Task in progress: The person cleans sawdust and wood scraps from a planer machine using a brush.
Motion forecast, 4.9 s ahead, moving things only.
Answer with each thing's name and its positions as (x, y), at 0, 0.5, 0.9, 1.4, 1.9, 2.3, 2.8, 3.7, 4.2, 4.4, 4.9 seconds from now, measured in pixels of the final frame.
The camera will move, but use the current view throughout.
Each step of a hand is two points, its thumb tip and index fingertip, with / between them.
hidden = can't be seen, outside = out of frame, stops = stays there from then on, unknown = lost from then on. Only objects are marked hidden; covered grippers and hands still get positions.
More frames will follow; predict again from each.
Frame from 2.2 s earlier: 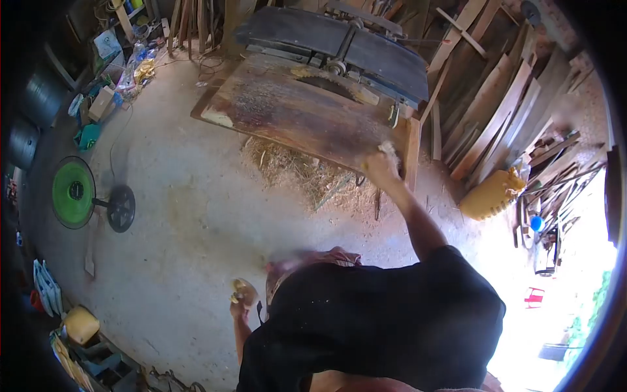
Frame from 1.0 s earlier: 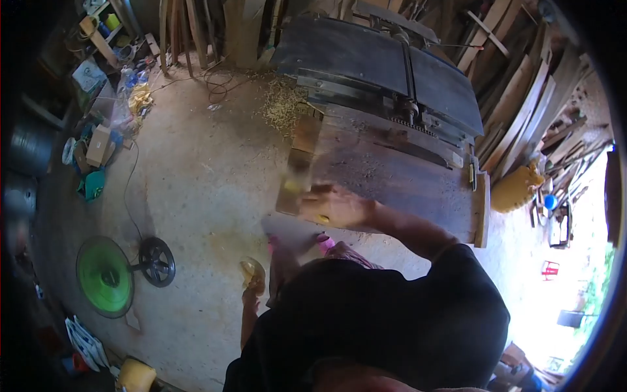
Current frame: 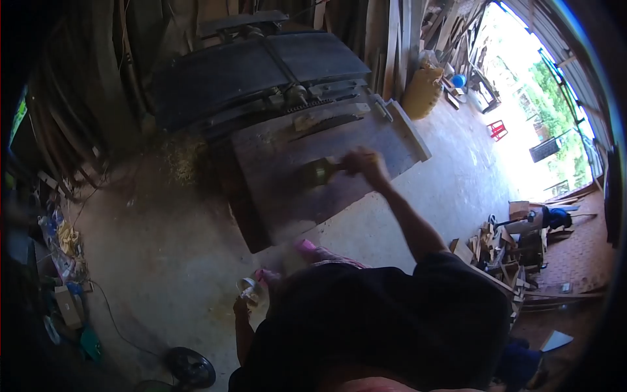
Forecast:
yellow-handled paintbrush: (321, 171) (388, 102) (410, 99) (440, 144) (369, 166) hidden hidden (200, 86) (130, 103) (206, 69) (194, 89)
cut-open white plastic jug: (249, 290) (266, 279) (285, 266) (298, 254) (275, 307) (217, 303) (173, 283) (114, 247) (115, 234) (116, 229) (127, 177)
left hand: (247, 296)/(243, 296) (262, 283)/(264, 286) (288, 286)/(283, 283) (297, 265)/(295, 271) (289, 318)/(284, 315) (329, 370)/(324, 371) outside (115, 258)/(116, 257) (122, 272)/(124, 273) (113, 236)/(114, 240) (121, 181)/(123, 184)
right hand: (353, 148)/(347, 156) (387, 86)/(387, 87) (419, 100)/(417, 102) (445, 133)/(443, 139) (367, 164)/(367, 162) (276, 193)/(269, 181) (223, 148)/(233, 138) (200, 79)/(205, 81) (134, 97)/(136, 102) (210, 63)/(216, 67) (186, 98)/(188, 99)

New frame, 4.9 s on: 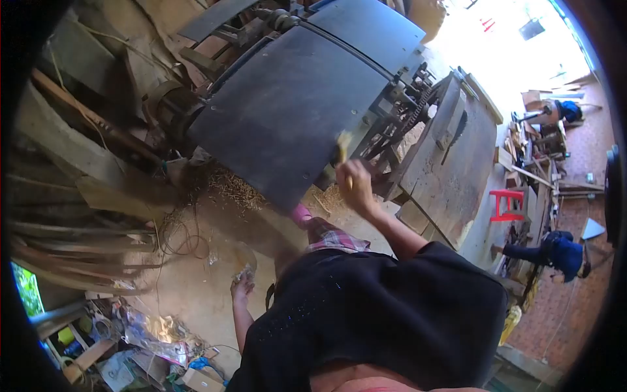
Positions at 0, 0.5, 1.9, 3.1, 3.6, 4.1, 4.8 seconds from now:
yellow-handled paintbrush: (342, 152) (361, 135) (384, 59) (254, 66) (180, 132) (249, 50) (225, 19)
cut-open white plastic jug: (244, 265) (243, 274) (241, 258) (246, 255) (242, 263) (238, 273) (202, 257)
left hand: (244, 274)/(244, 274) (244, 282)/(244, 284) (240, 270)/(241, 275) (246, 270)/(244, 267) (242, 269)/(242, 271) (239, 283)/(240, 284) (204, 268)/(208, 269)
right hand: (340, 170)/(343, 170) (358, 147)/(356, 146) (363, 68)/(364, 65) (265, 96)/(259, 92) (204, 144)/(197, 139) (242, 68)/(241, 69) (224, 22)/(232, 20)

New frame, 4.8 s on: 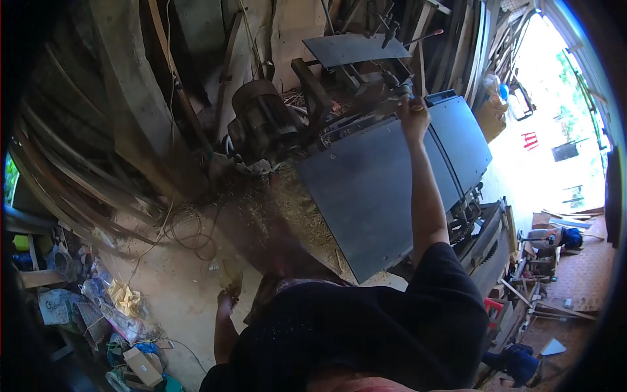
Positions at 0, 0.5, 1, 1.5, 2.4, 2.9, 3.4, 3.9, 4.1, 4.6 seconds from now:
yellow-handled paintbrush: (406, 95) (402, 95) (370, 100) (377, 133) (373, 161) (373, 162) (342, 181) (364, 169) (371, 165) (355, 177)
cut-open white plastic jug: (231, 275) (220, 266) (218, 234) (211, 246) (216, 254) (213, 254) (208, 262) (211, 259) (213, 263) (208, 261)
left hand: (230, 288)/(231, 289) (214, 270)/(215, 272) (210, 243)/(212, 245) (209, 256)/(211, 258) (211, 268)/(211, 267) (209, 268)/(209, 268) (207, 273)/(208, 270) (209, 272)/(210, 271) (212, 274)/(212, 273) (206, 273)/(207, 274)
right hand: (405, 99)/(409, 101) (397, 94)/(400, 95) (361, 102)/(365, 105) (336, 116)/(337, 116) (326, 139)/(336, 137) (331, 134)/(338, 134) (306, 135)/(314, 138) (325, 138)/(336, 136) (331, 135)/(337, 135) (330, 130)/(337, 133)

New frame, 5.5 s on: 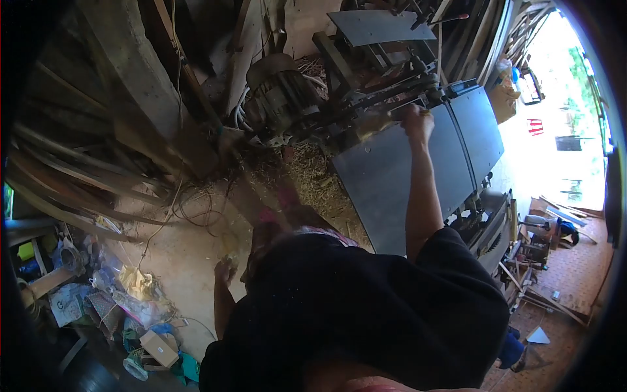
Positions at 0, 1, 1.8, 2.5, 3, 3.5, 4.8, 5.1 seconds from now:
yellow-handled paintbrush: (377, 122) (385, 139) (358, 160) (449, 91) (436, 83) (323, 123) (394, 312) (405, 311)
cut-open white plastic jug: (230, 249) (228, 241) (228, 246) (241, 195) (249, 208) (239, 224) (320, 278) (354, 300)
left hand: (230, 259)/(228, 258) (227, 253)/(227, 253) (231, 252)/(230, 251) (237, 208)/(236, 209) (245, 224)/(244, 223) (236, 239)/(236, 238) (319, 285)/(317, 285) (342, 309)/(337, 306)
right hand: (414, 108)/(404, 112) (384, 135)/(387, 136) (393, 155)/(394, 157) (459, 89)/(461, 86) (440, 83)/(439, 81) (333, 106)/(333, 110) (393, 314)/(394, 311) (404, 316)/(401, 311)

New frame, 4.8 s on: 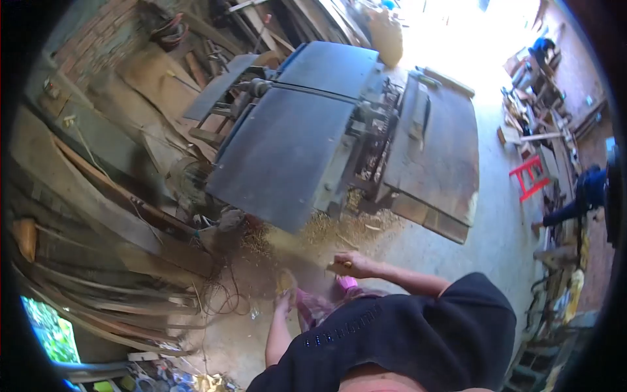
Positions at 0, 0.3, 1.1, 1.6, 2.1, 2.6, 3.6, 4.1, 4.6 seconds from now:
yellow-handled paintbrush: (339, 268) (395, 263) (491, 272) (524, 245) hidden hidden (458, 73) (436, 61) hidden
cut-open white plastic jug: (286, 285) (335, 287) (413, 250) (450, 228) (471, 178) (480, 118) (433, 70) (403, 45) (380, 29)
left hand: (288, 291)/(290, 293) (328, 303)/(326, 304) (412, 334)/(407, 336) (467, 234)/(460, 235) (488, 170)/(482, 171) (491, 114)/(486, 115) (439, 58)/(437, 60) (411, 36)/(408, 37) (386, 15)/(384, 16)
right hand: (337, 269)/(340, 266) (398, 268)/(393, 266) (487, 266)/(484, 268) (520, 241)/(519, 243) (522, 192)/(522, 196) (516, 152)/(517, 155) (456, 71)/(457, 74) (433, 61)/(435, 62) unknown

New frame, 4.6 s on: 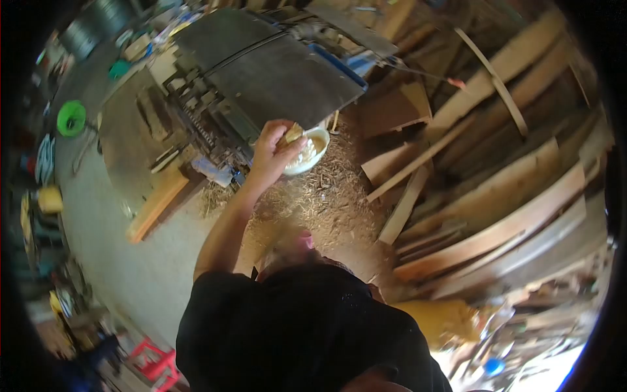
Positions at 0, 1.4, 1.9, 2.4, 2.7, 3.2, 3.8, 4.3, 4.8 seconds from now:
yellow-handled paintbrush: hidden hidden hidden (384, 122) (344, 53) (336, 25) (282, 19) (329, 13) (290, 2)
cut-open white plastic jug: (305, 150) (119, 165) (123, 176) stops
left hand: (303, 142)/(297, 132) (90, 154)/(92, 168) (98, 160)/(94, 176) (143, 96)/(126, 104) (252, 73)/(236, 69) (275, 71)/(258, 71) (273, 72)/(258, 70) (270, 72)/(256, 70) unknown

